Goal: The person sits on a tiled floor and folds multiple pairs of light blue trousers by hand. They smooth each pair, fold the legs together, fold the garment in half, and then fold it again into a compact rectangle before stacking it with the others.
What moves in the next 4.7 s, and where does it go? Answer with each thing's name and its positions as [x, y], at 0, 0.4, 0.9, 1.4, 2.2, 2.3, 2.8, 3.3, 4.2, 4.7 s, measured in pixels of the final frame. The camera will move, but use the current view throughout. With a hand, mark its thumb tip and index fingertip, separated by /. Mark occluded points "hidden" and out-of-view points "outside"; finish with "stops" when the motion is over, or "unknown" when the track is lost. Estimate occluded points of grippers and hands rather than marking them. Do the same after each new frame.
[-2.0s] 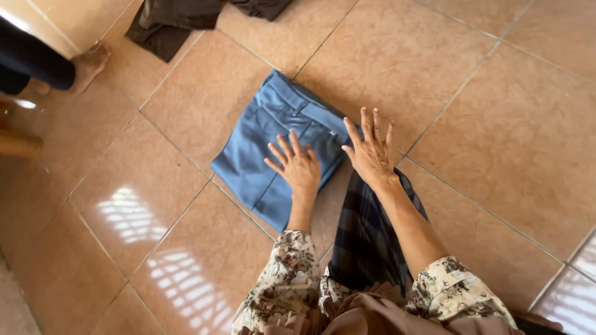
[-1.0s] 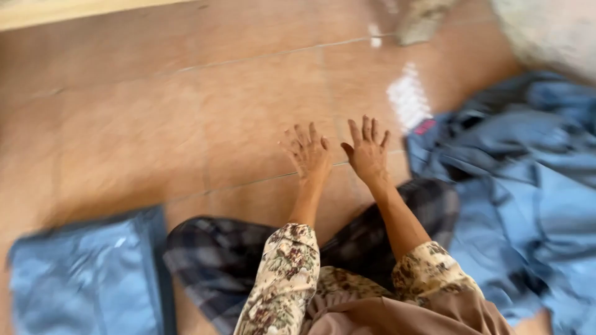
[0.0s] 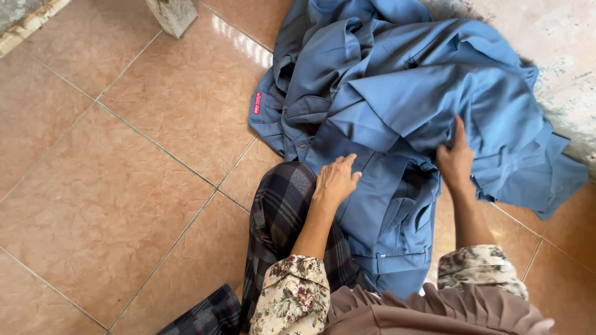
light blue trousers: [438, 107] [403, 114] [391, 97] [390, 89] [325, 129] [327, 132] [276, 145] [180, 189] [122, 256] [127, 254]
left hand: [359, 174]/[355, 156] [378, 189]/[366, 141] [349, 150]/[351, 136] [366, 158]/[341, 136] [246, 133]/[218, 132] [235, 133]/[209, 127] [129, 146]/[116, 134] outside outside/[140, 331] [57, 321]/[83, 310]
right hand: [443, 146]/[456, 114] [407, 51]/[418, 14] [387, 169]/[360, 124] [367, 113]/[370, 110] [251, 159]/[240, 150] [256, 158]/[239, 148] [269, 177]/[264, 166] [219, 159]/[220, 150] [158, 273]/[159, 273] [210, 238]/[214, 236]

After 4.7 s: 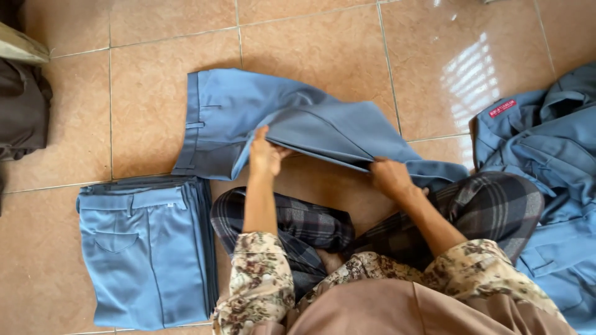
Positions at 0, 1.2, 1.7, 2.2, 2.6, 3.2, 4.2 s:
light blue trousers: [326, 126] [284, 130] [285, 129] [326, 131] [367, 125] [312, 123] [370, 119]
left hand: [262, 126]/[263, 134] [188, 169]/[175, 162] [296, 157]/[288, 142] [337, 156]/[331, 145] [426, 157]/[421, 149] [312, 142]/[305, 138] [380, 165]/[376, 147]
right hand: [373, 169]/[375, 171] [423, 142]/[414, 138] [393, 147]/[411, 136] [455, 114]/[450, 96] [512, 119]/[506, 86] [414, 123]/[414, 105] [481, 86]/[479, 48]

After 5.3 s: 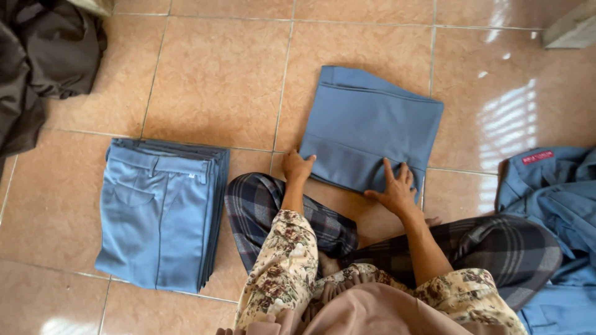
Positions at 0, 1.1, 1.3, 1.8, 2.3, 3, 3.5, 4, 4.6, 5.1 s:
light blue trousers: [371, 132] [349, 127] [352, 129] [350, 145] [329, 141] [145, 222] [151, 220] [216, 165] stops
left hand: [312, 156]/[295, 152] [381, 131]/[379, 142] [357, 183]/[354, 204] [346, 179]/[326, 172] [265, 176]/[255, 158] [162, 274]/[139, 284] [165, 278]/[140, 288] [156, 214]/[125, 216] [270, 133]/[242, 120] [456, 140]/[442, 113]
right hand: [365, 193]/[387, 160] [369, 187]/[375, 173] [369, 177]/[379, 173] [402, 152]/[395, 154] [384, 95]/[383, 83] [194, 189]/[209, 156] [197, 189]/[210, 151] [192, 197]/[177, 175] [295, 137]/[298, 110] [483, 154]/[516, 136]

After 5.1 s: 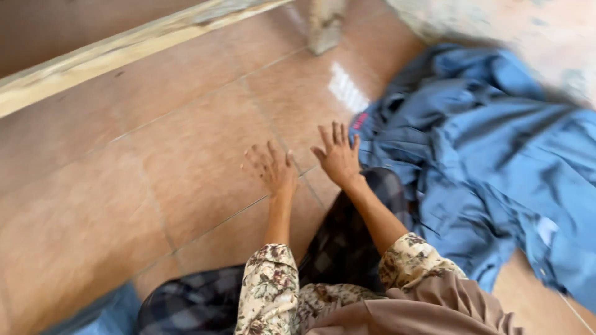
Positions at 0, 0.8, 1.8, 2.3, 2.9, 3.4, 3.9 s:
light blue trousers: [508, 140] [541, 146] [492, 85] [494, 71] [466, 67] [457, 118] [443, 124]
left hand: [289, 153]/[268, 141] [422, 201]/[413, 178] [442, 178]/[407, 164] [430, 149]/[395, 146] [374, 84]/[369, 83] [324, 92]/[308, 95] [328, 75]/[303, 61]
right hand: [313, 150]/[321, 127] [447, 187]/[462, 173] [543, 50]/[564, 25] [552, 14]/[563, 15] [487, 26]/[487, 26] [354, 107]/[350, 104] [395, 142]/[389, 141]

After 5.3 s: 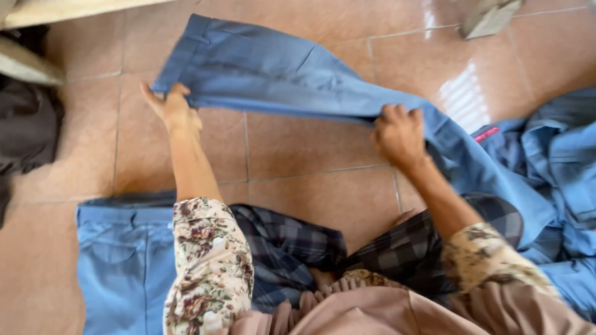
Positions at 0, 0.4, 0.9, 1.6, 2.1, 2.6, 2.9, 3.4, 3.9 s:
light blue trousers: [354, 93] [335, 132] [334, 140] [291, 142] [287, 140] [285, 135] [277, 143] [277, 148] [284, 153]
left hand: [189, 91]/[144, 83] [261, 157]/[265, 177] [273, 134]/[279, 147] [185, 141]/[199, 149] [173, 167]/[192, 164] [173, 172]/[187, 164] [165, 170]/[178, 162] [171, 166]/[181, 164] [166, 168]/[182, 169]
right hand: [378, 130]/[382, 129] [329, 166]/[331, 165] [352, 178]/[361, 176] [364, 158]/[372, 129] [363, 167]/[362, 164] [396, 149]/[379, 144] [399, 148]/[394, 144] [452, 85]/[443, 76] [378, 178]/[375, 180]

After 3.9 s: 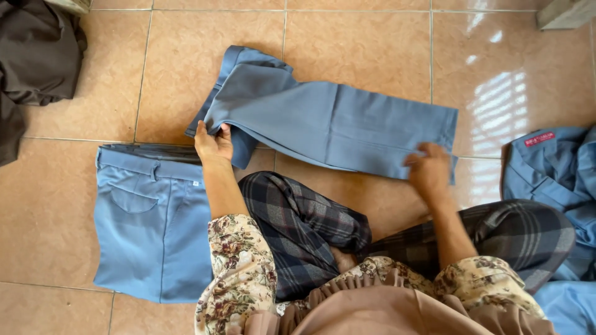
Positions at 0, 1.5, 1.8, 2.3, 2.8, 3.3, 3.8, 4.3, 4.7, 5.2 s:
light blue trousers: [321, 123] [298, 120] [290, 134] [294, 131] [295, 132] [296, 132] [355, 129] [411, 133] [340, 126] [332, 124]
left hand: [198, 120]/[212, 124] [146, 136]/[159, 133] [214, 128]/[206, 122] [285, 156]/[277, 140] [288, 157]/[287, 148] [293, 158]/[294, 147] [353, 160]/[355, 141] [460, 177]/[464, 160] [328, 128]/[333, 136] [332, 149]/[331, 131]
right hand: [415, 164]/[412, 167] [393, 180]/[390, 176] [415, 157]/[412, 155] [387, 160]/[396, 161] [412, 153]/[419, 153] [407, 149]/[420, 143] [497, 126]/[503, 101] [574, 113]/[588, 82] [425, 121]/[430, 103] [438, 155]/[450, 149]

